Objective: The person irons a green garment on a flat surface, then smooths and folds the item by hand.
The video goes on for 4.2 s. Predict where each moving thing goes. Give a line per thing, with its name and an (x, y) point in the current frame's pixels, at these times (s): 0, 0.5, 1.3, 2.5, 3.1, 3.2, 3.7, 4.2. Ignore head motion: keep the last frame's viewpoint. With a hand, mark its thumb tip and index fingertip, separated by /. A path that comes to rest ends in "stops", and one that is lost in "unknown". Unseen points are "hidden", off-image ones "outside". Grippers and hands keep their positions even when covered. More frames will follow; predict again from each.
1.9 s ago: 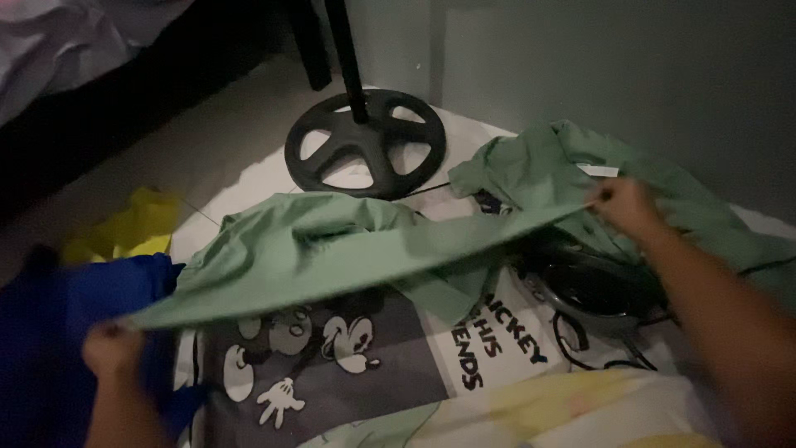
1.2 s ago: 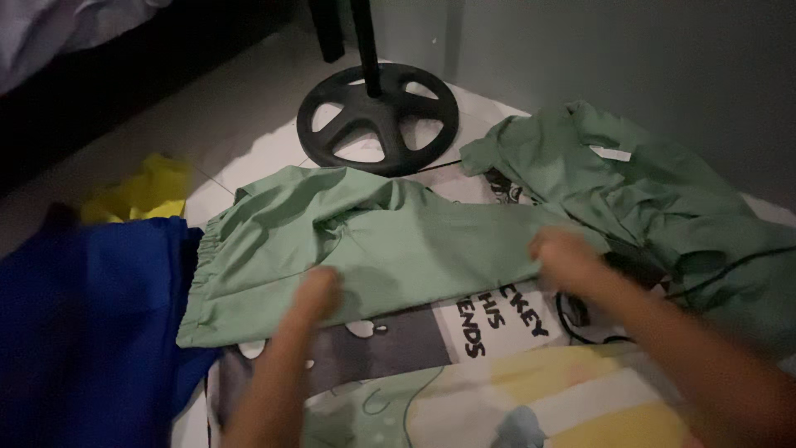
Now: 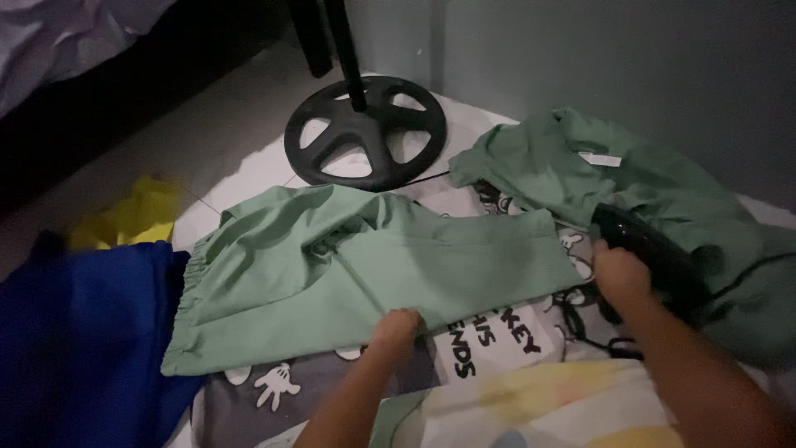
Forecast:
light green trousers: (367, 274) (363, 274) (355, 278) (350, 292) (346, 291) (348, 290) (346, 287) (356, 285)
left hand: (400, 340)/(413, 327) (324, 269)/(301, 257) (300, 298)/(284, 289) (425, 228)/(422, 222) (424, 215)/(422, 205) (420, 243)/(422, 233) (390, 227)/(385, 216) (452, 282)/(436, 240)
right hand: (604, 263)/(608, 259) (557, 257)/(564, 239) (553, 254)/(558, 239) (500, 237)/(504, 232) (502, 232)/(506, 219) (505, 234)/(507, 216) (511, 220)/(520, 206) (474, 275)/(486, 243)

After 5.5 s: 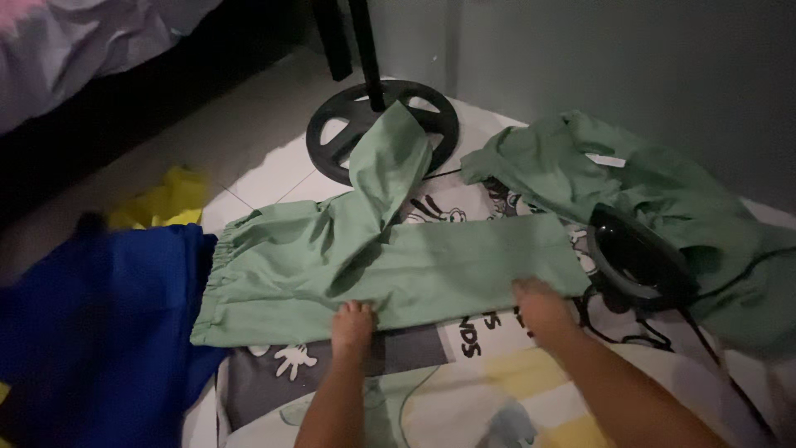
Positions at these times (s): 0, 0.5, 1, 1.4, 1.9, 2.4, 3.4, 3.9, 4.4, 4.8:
light green trousers: (373, 268) (374, 275) (363, 275) (359, 276) (358, 282) (370, 267) stops
left hand: (367, 317)/(364, 310) (364, 337)/(358, 335) (371, 303)/(368, 298) (403, 238)/(402, 232) (399, 235)/(399, 230) (462, 274)/(449, 241) (495, 315)/(497, 304) (486, 309)/(495, 292) (426, 297)/(397, 270) (452, 324)/(425, 288)
right hand: (536, 315)/(521, 289) (552, 304)/(551, 296) (530, 280)/(533, 269) (504, 235)/(508, 234) (529, 217)/(537, 225) (469, 255)/(482, 230) (563, 245)/(565, 239) (513, 255)/(520, 234) (526, 275)/(549, 248) (463, 308)/(477, 273)

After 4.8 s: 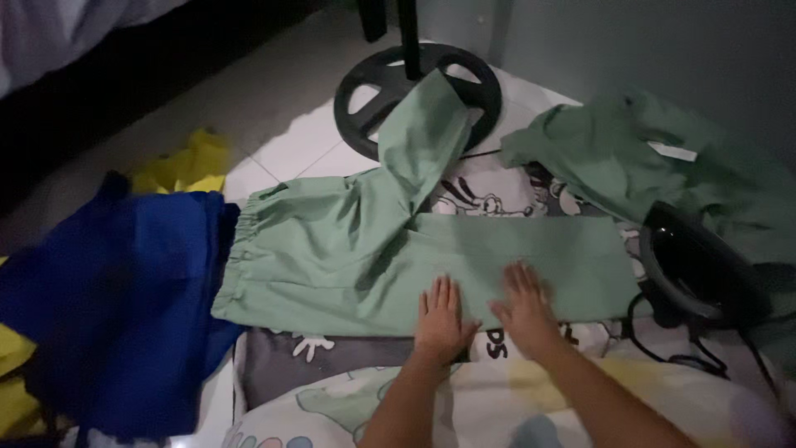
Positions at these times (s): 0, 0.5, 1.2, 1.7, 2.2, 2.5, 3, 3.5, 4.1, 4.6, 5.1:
light green trousers: (404, 255) (404, 255) (404, 255) (393, 253) (389, 252) (388, 256) (394, 259) (413, 267) (416, 274) (410, 285) (405, 291)
left hand: (478, 321)/(452, 280) (431, 320)/(384, 292) (456, 299)/(426, 267) (453, 211)/(451, 196) (448, 204)/(446, 195) (438, 202)/(432, 183) (430, 201)/(422, 169) (385, 235)/(365, 208) (394, 258)/(374, 221) (389, 287)/(366, 255) (375, 323)/(354, 294)
right hand: (492, 306)/(511, 269) (523, 311)/(564, 276) (474, 302)/(492, 265) (482, 292)/(506, 259) (466, 205)/(467, 177) (454, 193)/(461, 164) (435, 174)/(453, 167) (411, 181)/(419, 172) (302, 253)/(311, 228) (263, 352)/(243, 312) (277, 386)/(264, 369)

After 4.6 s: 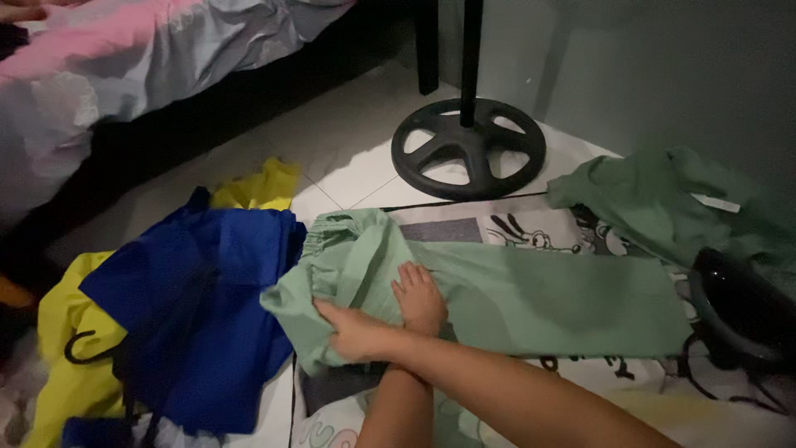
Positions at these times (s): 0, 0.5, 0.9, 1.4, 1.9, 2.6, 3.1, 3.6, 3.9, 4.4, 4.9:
light green trousers: (460, 292) (456, 296) (453, 302) (454, 293) (445, 289) (442, 298) (445, 296) (447, 300) (448, 298) stops
left hand: (435, 298)/(416, 267) (423, 329)/(405, 300) (423, 342)/(408, 315) (403, 290)/(394, 276) (415, 237)/(405, 226) (386, 250)/(361, 230) (359, 246)/(345, 239) (335, 283)/(326, 282) (312, 262)/(303, 263) (315, 220)/(294, 229) (308, 241)/(301, 239)
right hand: (335, 336)/(317, 301) (342, 371)/(329, 356) (344, 380)/(350, 364) (438, 259)/(441, 257) (495, 229)/(497, 230) (509, 232)/(512, 232) (512, 238)/(514, 234) (520, 239)/(521, 235) (522, 235)/(526, 235) (525, 234)/(530, 232) (525, 245)/(532, 237)

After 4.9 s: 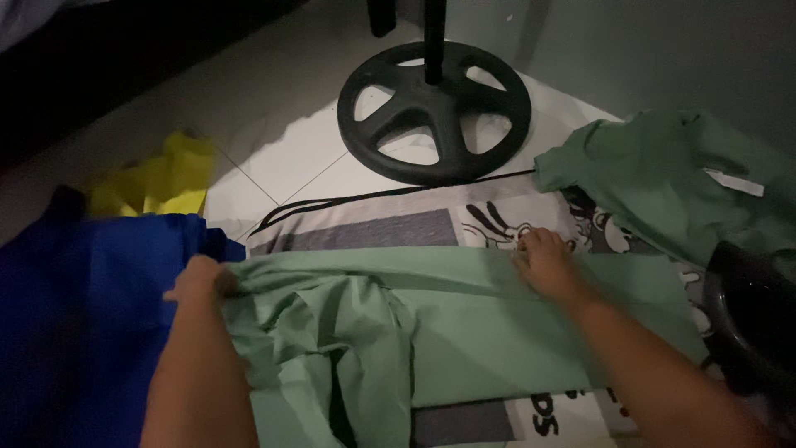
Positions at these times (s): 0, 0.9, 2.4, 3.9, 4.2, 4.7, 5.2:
light green trousers: (423, 326) (433, 336) (427, 342) (423, 312) (432, 321) (431, 328) (433, 321)
left hand: (231, 263)/(223, 259) (247, 306)/(238, 307) (213, 319)/(216, 311) (269, 250)/(250, 242) (339, 301)/(324, 277) (332, 360)/(323, 353) (335, 350)/(321, 356)
right hand: (518, 258)/(526, 246) (557, 329)/(556, 316) (568, 358)/(566, 343) (598, 247)/(604, 249) (529, 300)/(527, 275) (522, 409)/(518, 343) (560, 403)/(563, 398)

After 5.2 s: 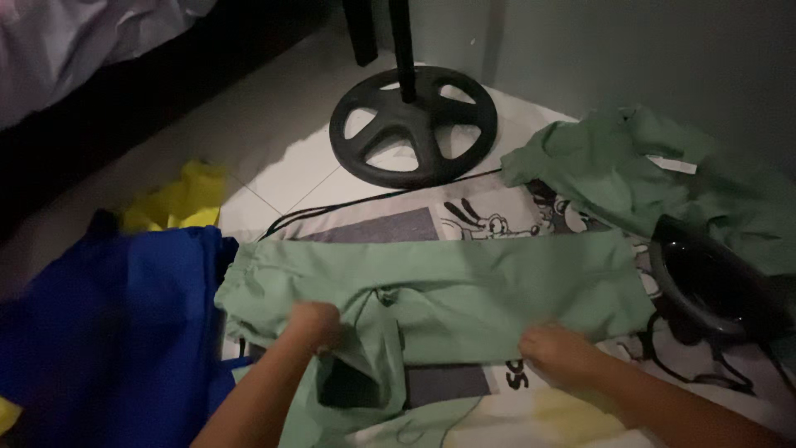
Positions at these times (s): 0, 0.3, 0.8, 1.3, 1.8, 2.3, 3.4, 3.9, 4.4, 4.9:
left hand: (335, 332)/(323, 339) (380, 286)/(370, 285) (442, 253)/(431, 243) (440, 244)/(437, 240) (475, 262)/(475, 244) (460, 265)/(437, 238) (431, 324)/(390, 297) (420, 335)/(383, 312) stops
right hand: (526, 360)/(528, 354) (494, 304)/(498, 298) (507, 249)/(511, 241) (522, 239)/(526, 238) (500, 250)/(497, 232) (516, 264)/(536, 234) (515, 306)/(538, 274) (526, 314)/(550, 285) stops

